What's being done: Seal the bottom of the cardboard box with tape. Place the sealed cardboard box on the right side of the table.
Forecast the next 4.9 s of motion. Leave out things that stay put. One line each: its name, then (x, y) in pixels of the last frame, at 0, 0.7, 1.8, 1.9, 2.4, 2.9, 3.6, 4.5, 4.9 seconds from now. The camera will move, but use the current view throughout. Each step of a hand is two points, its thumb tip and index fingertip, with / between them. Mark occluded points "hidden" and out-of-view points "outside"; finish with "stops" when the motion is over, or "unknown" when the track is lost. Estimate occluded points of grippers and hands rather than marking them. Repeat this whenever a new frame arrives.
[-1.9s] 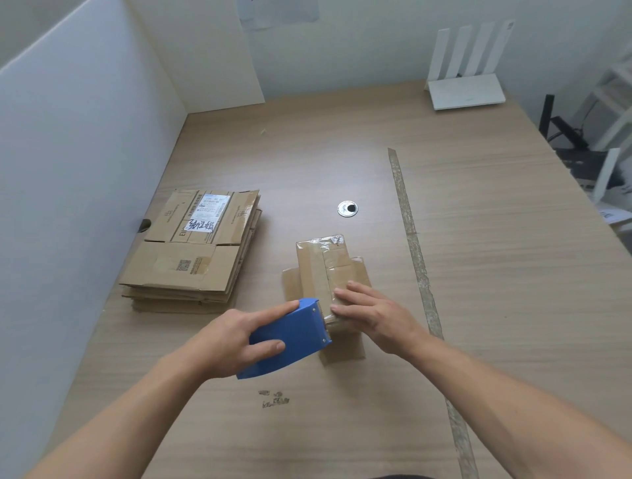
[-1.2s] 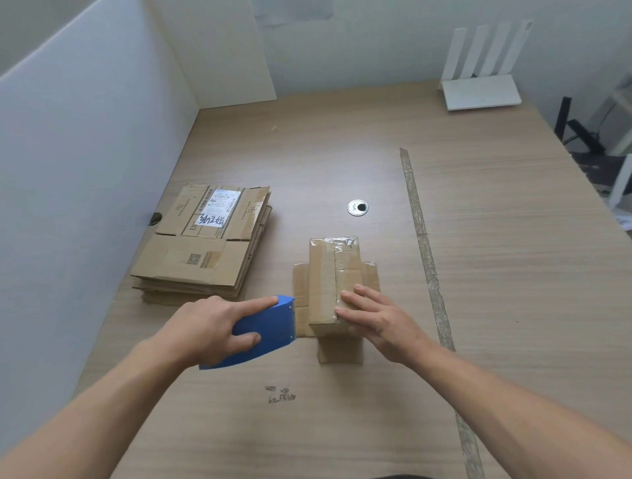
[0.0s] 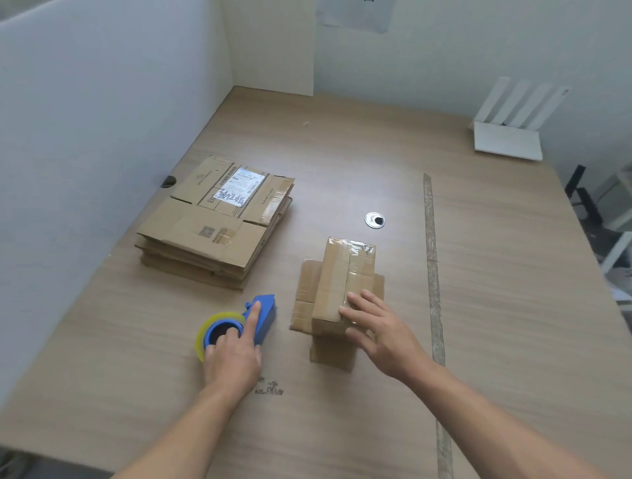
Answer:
small taped cardboard box: (342, 292) (345, 291) (355, 308) (355, 309) (351, 303) (368, 293) (378, 292) (370, 287) (353, 323)
left hand: (258, 345)/(248, 299) (321, 328)/(310, 297) (321, 314)/(316, 304) (323, 316)/(318, 308) (324, 315)/(321, 306) (352, 263)/(343, 247) (351, 265)/(349, 249) (338, 293)/(346, 269) (314, 327)/(315, 301)
right hand: (347, 328)/(340, 306) (364, 323)/(365, 309) (347, 342)/(368, 309) (343, 337)/(371, 308) (355, 323)/(380, 291) (386, 282)/(391, 256) (398, 272)/(400, 250) (387, 296)/(388, 272) (369, 321)/(371, 300)

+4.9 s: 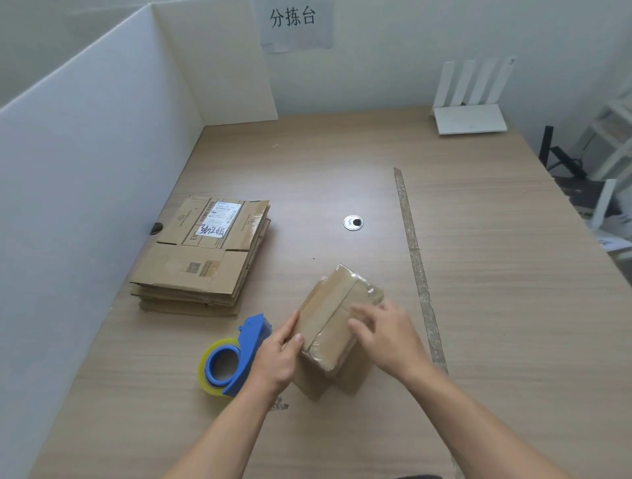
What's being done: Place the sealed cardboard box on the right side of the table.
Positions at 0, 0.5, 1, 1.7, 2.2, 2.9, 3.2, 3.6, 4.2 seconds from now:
small taped cardboard box: (336, 326) (329, 338) (328, 344) (328, 346) (328, 348) (330, 349) (329, 348) (329, 338) (335, 285)
left hand: (300, 336)/(298, 311) (312, 338)/(271, 313) (307, 329)/(273, 310) (293, 339)/(273, 313) (307, 354)/(271, 318) (307, 354)/(273, 317) (308, 352)/(273, 316) (309, 343)/(272, 308) (311, 317)/(288, 278)
right hand: (348, 320)/(350, 300) (331, 324)/(365, 293) (340, 316)/(365, 313) (355, 317)/(363, 295) (357, 342)/(367, 299) (369, 353)/(371, 321) (361, 334)/(368, 312) (365, 308)/(368, 295) (388, 272)/(389, 254)

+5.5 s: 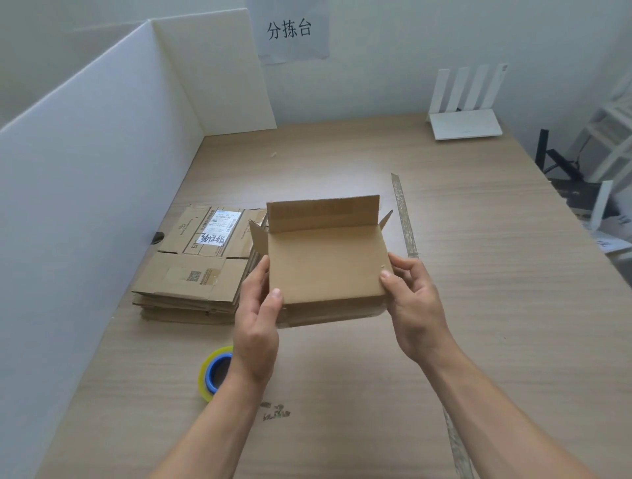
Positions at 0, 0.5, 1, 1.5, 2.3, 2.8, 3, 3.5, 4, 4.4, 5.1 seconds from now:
small taped cardboard box: (325, 264) (327, 265) (341, 275) (341, 282) (344, 276) (347, 275) (345, 278) (351, 278) (355, 263) (344, 272) (333, 269)
left hand: (277, 291)/(270, 257) (275, 282)/(271, 250) (297, 292)/(279, 252) (321, 276)/(284, 247) (305, 276)/(296, 253) (313, 280)/(294, 249) (318, 277)/(297, 249) (309, 277)/(304, 253) (312, 289)/(314, 271) (301, 297)/(302, 280) (305, 296)/(275, 257)
right hand: (381, 273)/(382, 258) (400, 269)/(381, 258) (398, 266)/(397, 244) (367, 280)/(390, 263) (369, 275)/(394, 255) (391, 258)/(392, 248) (375, 265)/(380, 251) (405, 255)/(398, 252) (387, 247)/(390, 219) (373, 257)/(378, 221) (384, 260)/(383, 254)

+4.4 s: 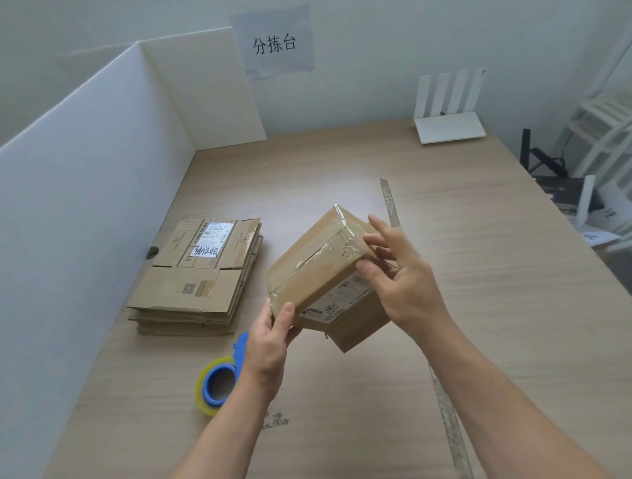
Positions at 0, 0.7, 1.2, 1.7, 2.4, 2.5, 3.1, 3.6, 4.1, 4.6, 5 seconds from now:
small taped cardboard box: (332, 277) (322, 273) (329, 275) (344, 325) (352, 336) (354, 336) (359, 341) (357, 345) (429, 294) (521, 217) (515, 190)
left hand: (292, 303)/(292, 286) (295, 302)/(264, 266) (295, 293)/(274, 267) (317, 378)/(304, 348) (295, 339)/(291, 322) (293, 342)/(296, 320) (316, 321)/(326, 292) (314, 320)/(321, 301) (386, 268)/(383, 258) (476, 193)/(468, 187) (484, 174)/(476, 170)
right hand: (358, 261)/(361, 225) (370, 262)/(370, 257) (365, 285)/(375, 262) (394, 369)/(389, 340) (370, 355)/(379, 323) (364, 354)/(370, 324) (336, 387)/(345, 367) (350, 403)/(348, 362) (437, 345)/(434, 312) (544, 225)/(540, 204) (546, 199)/(538, 181)

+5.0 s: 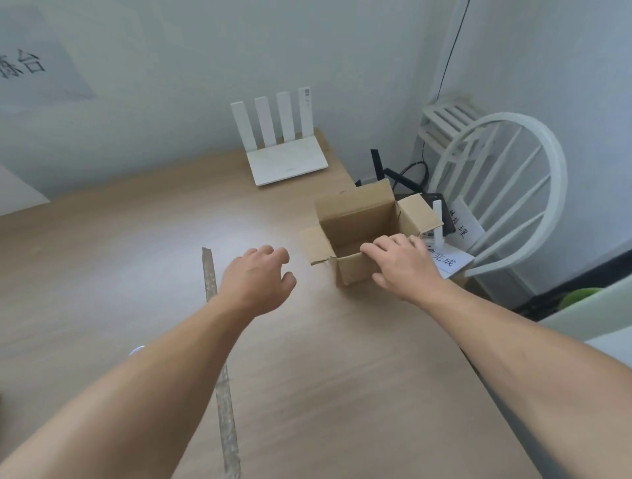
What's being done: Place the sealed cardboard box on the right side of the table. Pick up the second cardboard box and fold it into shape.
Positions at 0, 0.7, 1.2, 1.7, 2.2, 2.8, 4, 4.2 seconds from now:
small taped cardboard box: (365, 233) (360, 217) (357, 229) stops
printed cardboard box with shipping label: outside outside outside outside outside (61, 397) (121, 338) (139, 344)
left hand: (289, 267)/(285, 254) (274, 268)/(268, 259) (129, 393)/(127, 373) outside outside outside outside outside
right hand: (376, 276)/(366, 251) (367, 260)/(355, 231) (216, 362)/(227, 341) outside outside outside outside outside

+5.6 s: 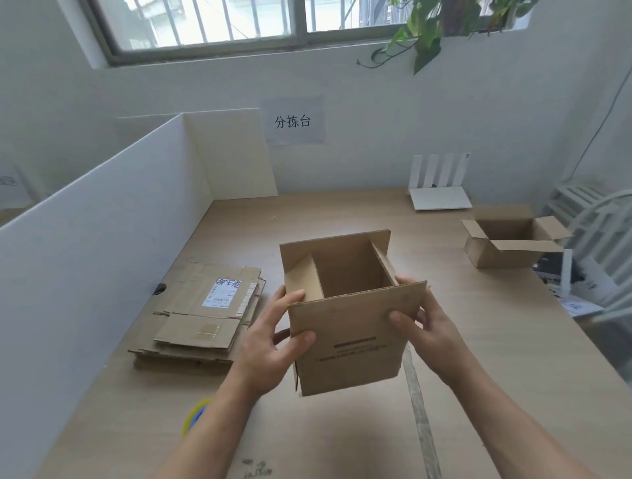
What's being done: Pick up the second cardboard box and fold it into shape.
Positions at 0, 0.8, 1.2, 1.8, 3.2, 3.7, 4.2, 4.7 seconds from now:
printed cardboard box with shipping label: (346, 311) (339, 295) (332, 281) (331, 309) (322, 364) (320, 359) (328, 358) (325, 404)
left hand: (313, 338)/(308, 294) (297, 306)/(310, 286) (284, 302)/(254, 251) (290, 308)/(268, 270) (287, 360)/(283, 350) (263, 379)/(265, 376) (285, 374)/(272, 381) (275, 408)/(260, 407)
right hand: (390, 314)/(394, 278) (389, 288)/(379, 282) (387, 288)/(411, 241) (379, 293)/(396, 247) (306, 401)/(300, 332) (298, 389)/(297, 331) (310, 373)/(309, 318) (296, 414)/(302, 361)

